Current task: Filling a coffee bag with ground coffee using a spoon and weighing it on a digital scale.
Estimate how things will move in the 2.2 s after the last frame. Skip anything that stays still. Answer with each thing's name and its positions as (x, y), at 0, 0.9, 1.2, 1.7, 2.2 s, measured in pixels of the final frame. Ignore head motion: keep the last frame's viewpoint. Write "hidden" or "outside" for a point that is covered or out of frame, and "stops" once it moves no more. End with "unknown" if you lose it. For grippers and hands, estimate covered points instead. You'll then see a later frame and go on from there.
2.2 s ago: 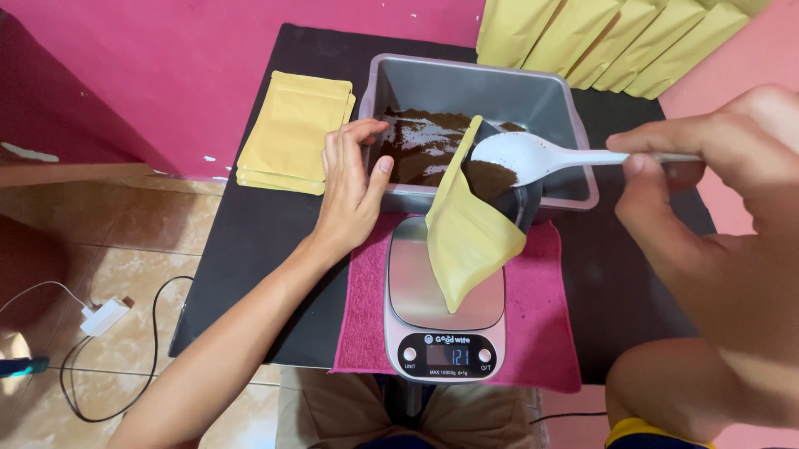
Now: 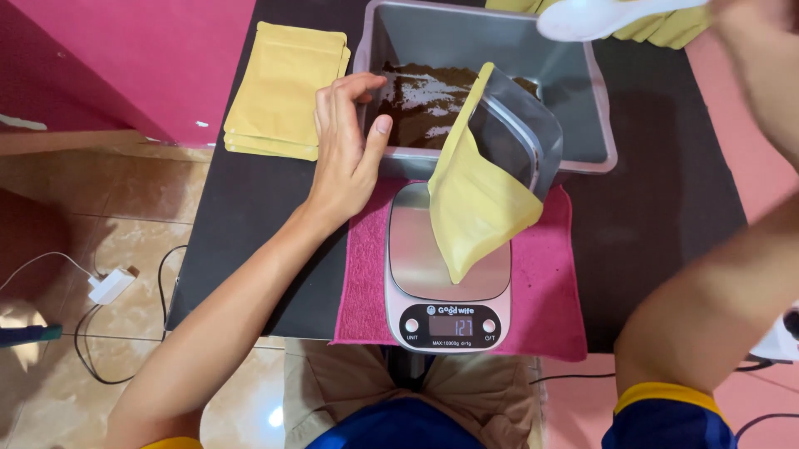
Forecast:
white plastic spoon: hidden (471, 93) (552, 26) (649, 20) (639, 62)

